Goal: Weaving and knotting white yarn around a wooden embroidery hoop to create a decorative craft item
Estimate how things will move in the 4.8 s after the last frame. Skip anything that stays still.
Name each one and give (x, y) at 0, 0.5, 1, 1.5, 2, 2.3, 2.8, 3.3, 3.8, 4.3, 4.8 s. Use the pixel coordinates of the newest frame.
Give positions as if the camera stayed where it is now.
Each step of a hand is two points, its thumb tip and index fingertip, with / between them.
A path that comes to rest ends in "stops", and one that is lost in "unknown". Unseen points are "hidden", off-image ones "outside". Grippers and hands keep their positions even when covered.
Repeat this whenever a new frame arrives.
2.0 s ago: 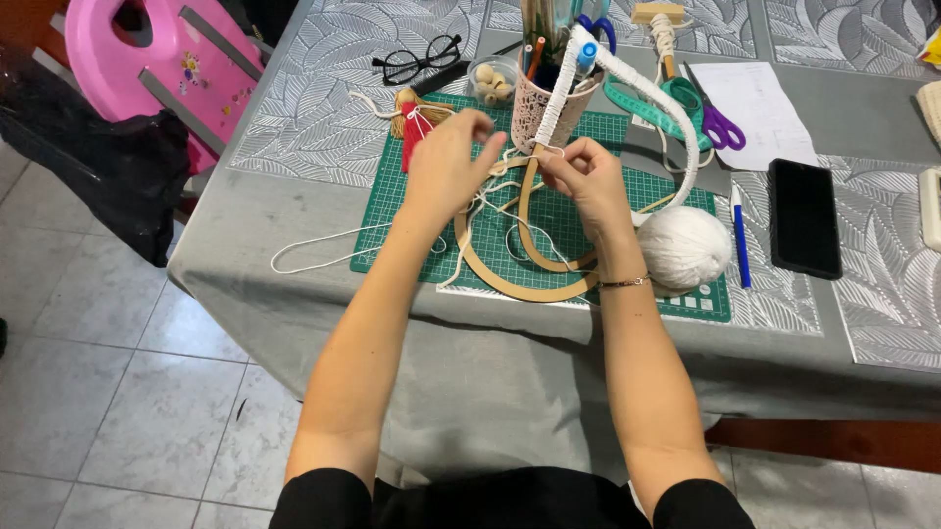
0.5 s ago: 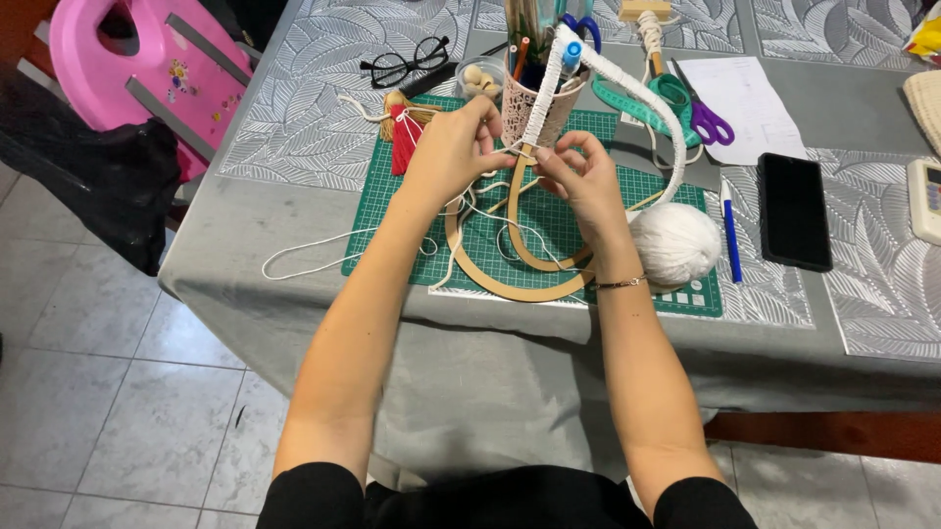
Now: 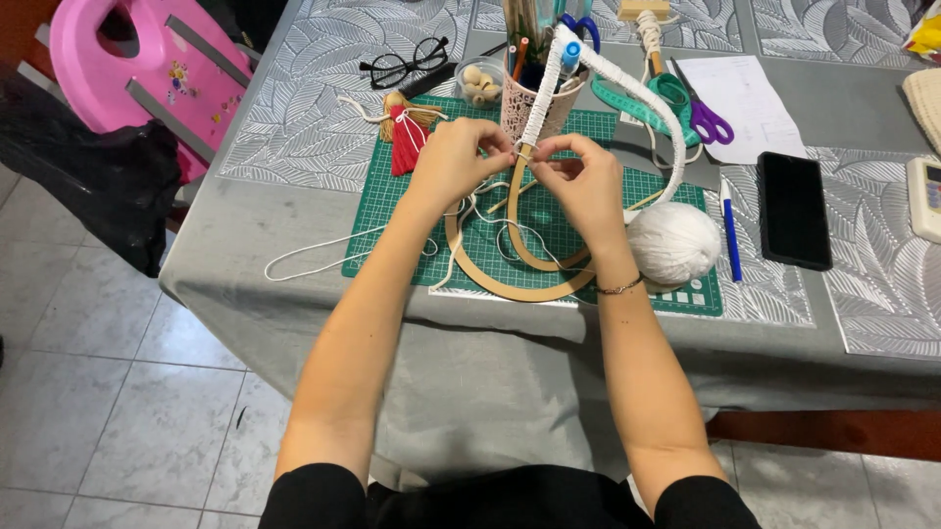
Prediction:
white yarn strand: (520, 156) (522, 151) (533, 146) (571, 162) (518, 147) (516, 147) (514, 149) (526, 144) stops
left hand: (514, 161)/(510, 156) (526, 156)/(533, 152) (496, 143)/(508, 155) (439, 148)/(440, 176) (446, 170)/(448, 186) (448, 170)/(448, 188) (445, 170)/(447, 185) (518, 143)/(524, 122) (511, 144)/(509, 146) (508, 146)/(507, 159) (504, 135)/(511, 145)
right hand: (530, 167)/(536, 155) (522, 165)/(528, 149) (588, 147)/(574, 153) (854, 160)/(853, 136) (546, 172)/(557, 152) (560, 147)/(561, 145) (789, 165)/(836, 127) (537, 150)/(539, 130) (535, 152)/(536, 151) (542, 165)/(535, 156) (553, 159)/(547, 160)

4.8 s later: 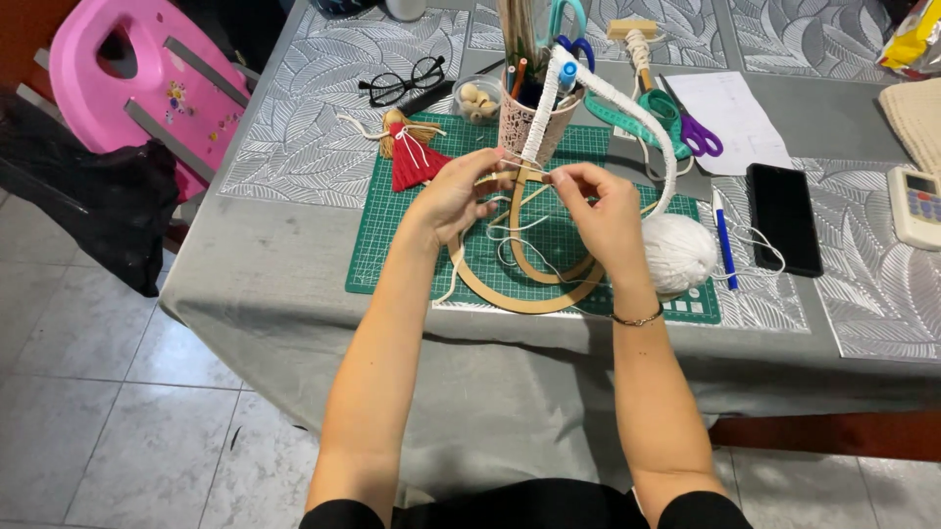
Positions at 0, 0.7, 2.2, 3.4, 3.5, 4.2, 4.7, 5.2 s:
white yarn strand: (526, 168) (526, 165) (518, 164) (508, 162) (513, 164) (461, 164) (445, 232) (473, 206)
left hand: (505, 152)/(511, 162) (525, 171)/(503, 176) (518, 173)/(501, 175) (498, 154)/(494, 146) (506, 167)/(503, 158) (338, 153)/(342, 183) (304, 249)/(288, 258) (454, 219)/(444, 221)
right hand: (553, 176)/(547, 176) (576, 192)/(583, 214) (523, 179)/(548, 169) (515, 160)/(512, 166) stops

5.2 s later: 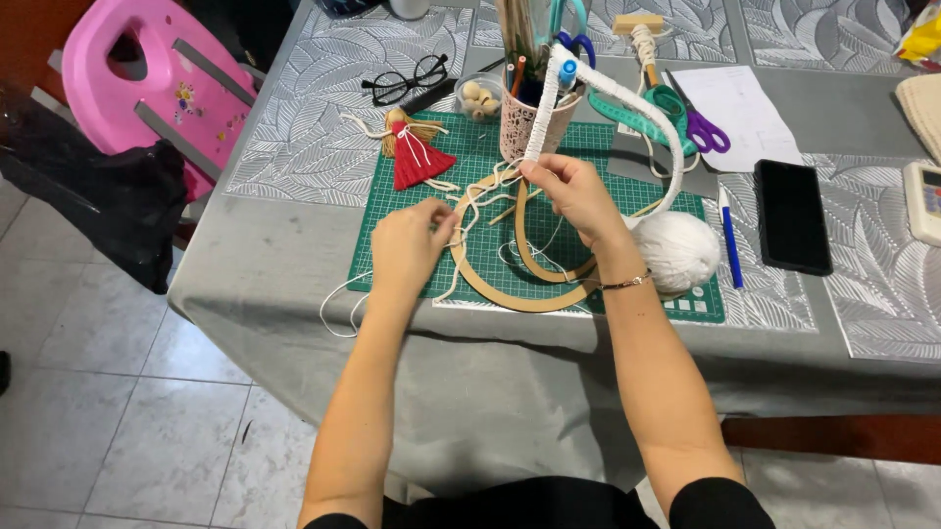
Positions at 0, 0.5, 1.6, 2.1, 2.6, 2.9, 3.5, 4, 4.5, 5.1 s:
white yarn strand: (478, 206) (528, 170) (524, 166) (526, 165) (522, 165) (526, 164) (516, 164) (515, 165) (520, 166) (517, 173)
left hand: (460, 219)/(450, 221) (524, 171)/(511, 167) (516, 170)/(515, 162) (496, 155)/(496, 157) (503, 158)/(504, 156) (506, 162)/(512, 159) (484, 155)/(485, 154) (546, 182)/(554, 181) (545, 180)/(537, 172) (500, 167)/(499, 170)
right hand: (522, 166)/(519, 167) (545, 174)/(546, 170) (528, 179)/(530, 174) (558, 166)/(559, 170) (532, 183)/(534, 167) (540, 172)/(537, 167) (545, 178)/(546, 180) (536, 157)/(532, 162) (536, 159)/(535, 161) (531, 170)/(552, 157)

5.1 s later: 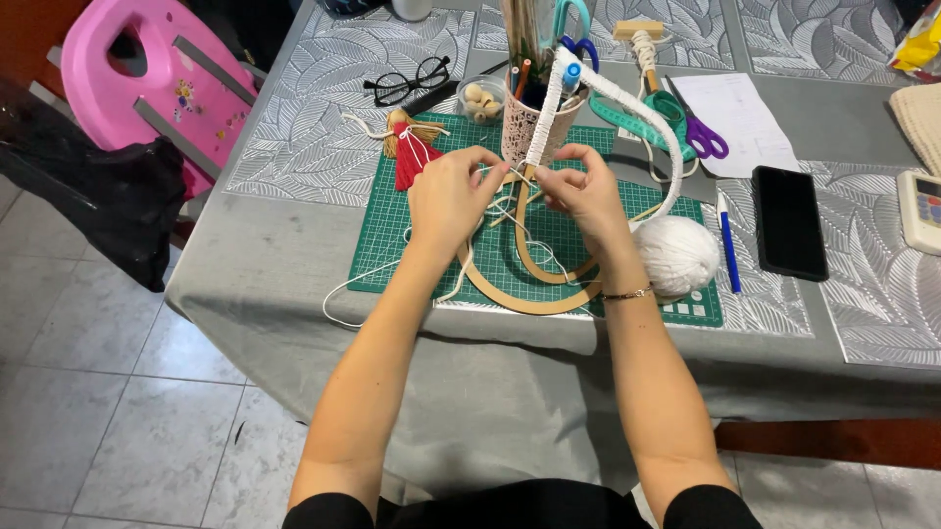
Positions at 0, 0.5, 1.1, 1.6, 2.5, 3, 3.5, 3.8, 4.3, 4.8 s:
white yarn strand: (520, 175) (531, 173) (518, 169) (524, 168) (527, 175) (523, 179) (522, 177) (530, 173) (576, 171) (523, 176)
left hand: (504, 168)/(503, 171) (504, 171)/(504, 173) (499, 164)/(496, 169) (519, 163)/(519, 163) (518, 180)/(509, 172) (516, 184)/(521, 179) (518, 182)/(523, 166) (513, 180)/(520, 173) (470, 172)/(478, 178) (466, 190)/(464, 194)
right hand: (534, 172)/(555, 159) (567, 153)/(569, 146) (522, 175)/(553, 145) (521, 175)/(553, 149) (539, 177)/(560, 151) (538, 186)/(535, 175) (526, 184)/(528, 172) (541, 177)/(542, 179) (883, 146)/(839, 160) (625, 178)/(644, 167)

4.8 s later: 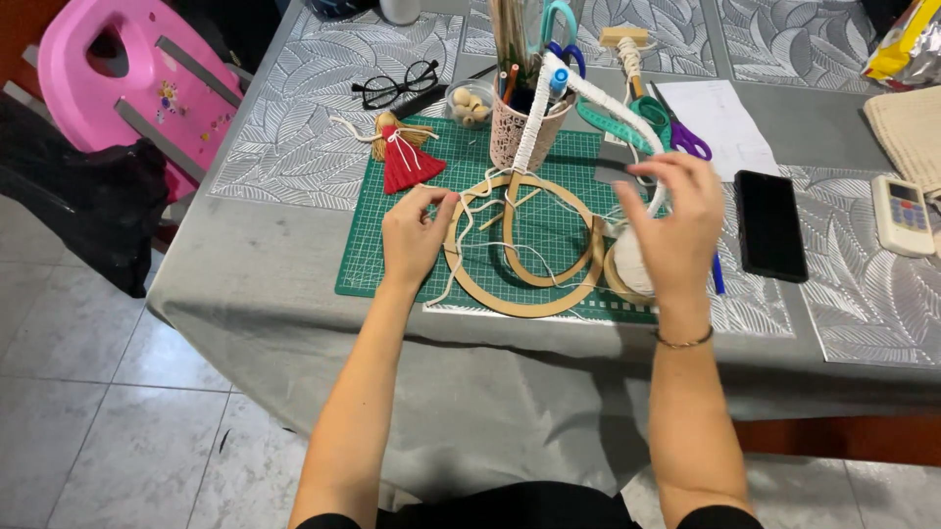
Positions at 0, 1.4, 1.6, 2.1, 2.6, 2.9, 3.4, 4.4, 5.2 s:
left hand: (458, 194)/(456, 197) (510, 175)/(508, 171) (504, 162)/(499, 163) (493, 158)/(473, 137) (510, 163)/(505, 147) (522, 182)/(517, 181) (522, 179)/(513, 184) (522, 179)/(514, 184) (505, 185)/(509, 170)
right hand: (614, 182)/(633, 172) (534, 176)/(536, 173) (537, 175)/(539, 176) (541, 178)/(547, 169) (543, 180)/(542, 180) (559, 175)/(569, 181) (538, 176)/(536, 184) (537, 187)/(535, 177) (522, 185)/(528, 170)

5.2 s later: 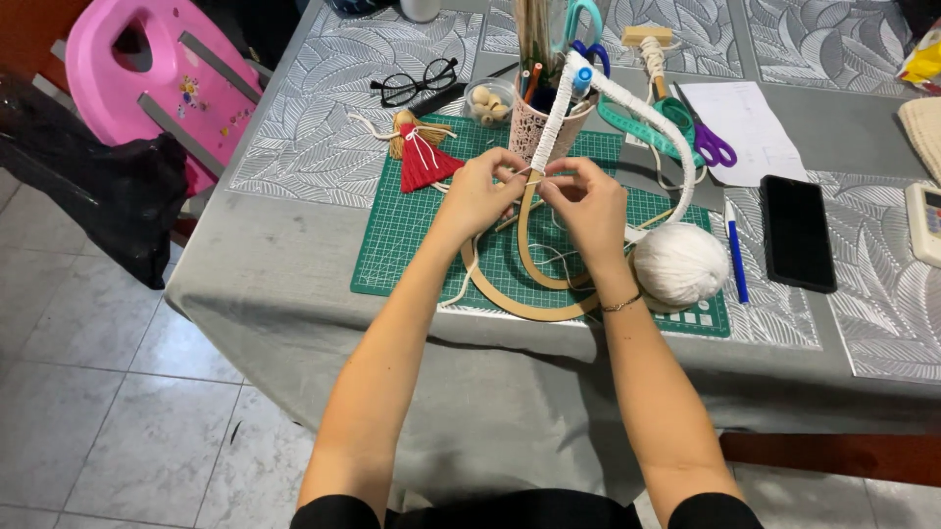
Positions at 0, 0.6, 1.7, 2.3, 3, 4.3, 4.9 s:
white yarn strand: (534, 176) (533, 183) (524, 170) (525, 175) (483, 224) (548, 177) (538, 177)
left hand: (522, 186)/(526, 171) (528, 178)/(531, 171) (515, 165)/(509, 162) (525, 177)/(532, 176) (416, 233)/(374, 189) (520, 168)/(520, 180) (527, 169)/(529, 166)
right hand: (539, 187)/(546, 172) (528, 191)/(541, 185) (528, 169)/(523, 174) (531, 171)/(526, 173) (533, 174)/(532, 173) (600, 183)/(603, 192) (551, 183)/(544, 187)

